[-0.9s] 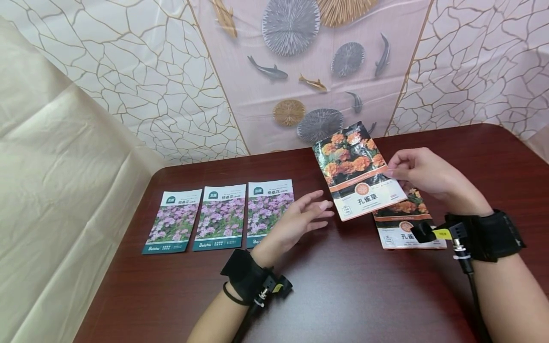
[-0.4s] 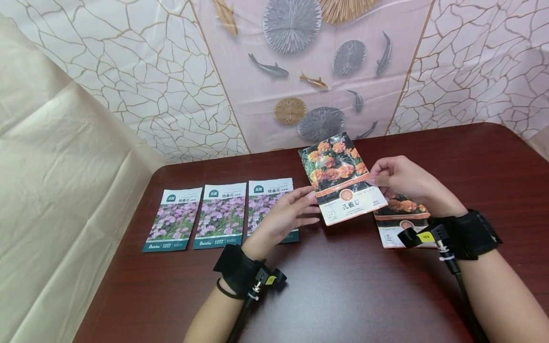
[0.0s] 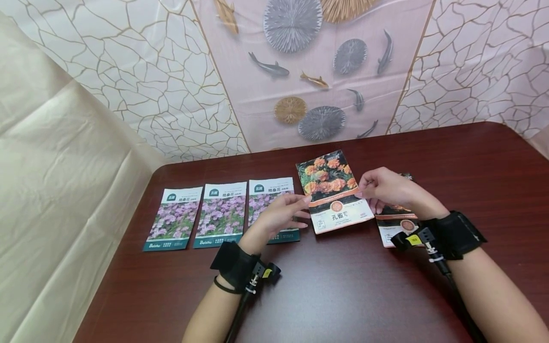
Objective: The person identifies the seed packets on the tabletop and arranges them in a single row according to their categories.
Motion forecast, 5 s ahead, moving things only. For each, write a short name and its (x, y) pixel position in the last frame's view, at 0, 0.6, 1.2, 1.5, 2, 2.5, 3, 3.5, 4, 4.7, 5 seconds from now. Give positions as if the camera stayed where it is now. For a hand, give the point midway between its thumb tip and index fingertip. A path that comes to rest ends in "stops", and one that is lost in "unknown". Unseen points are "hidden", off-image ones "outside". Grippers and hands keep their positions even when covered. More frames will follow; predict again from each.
orange marigold seed packet: (333, 191) (330, 202) stops
left hand: (315, 197) (312, 201) (312, 203) (313, 204) (313, 204) (321, 201) (349, 216) (358, 232) (359, 237) (361, 239) (368, 247)
right hand: (362, 195) (359, 206) (355, 210) (355, 210) (354, 210) (366, 194) (399, 180) (417, 190) (418, 197) (418, 197) (417, 187)

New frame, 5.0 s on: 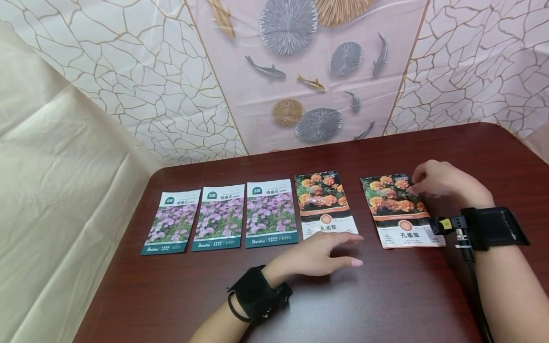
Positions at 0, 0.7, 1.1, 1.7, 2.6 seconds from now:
orange marigold seed packet: (401, 212) (401, 211) (401, 211) (396, 207) (387, 202)
left hand: (366, 248) (390, 261) (400, 267) (396, 264) (395, 263)
right hand: (413, 188) (405, 197) (404, 198) (398, 197) (406, 200)

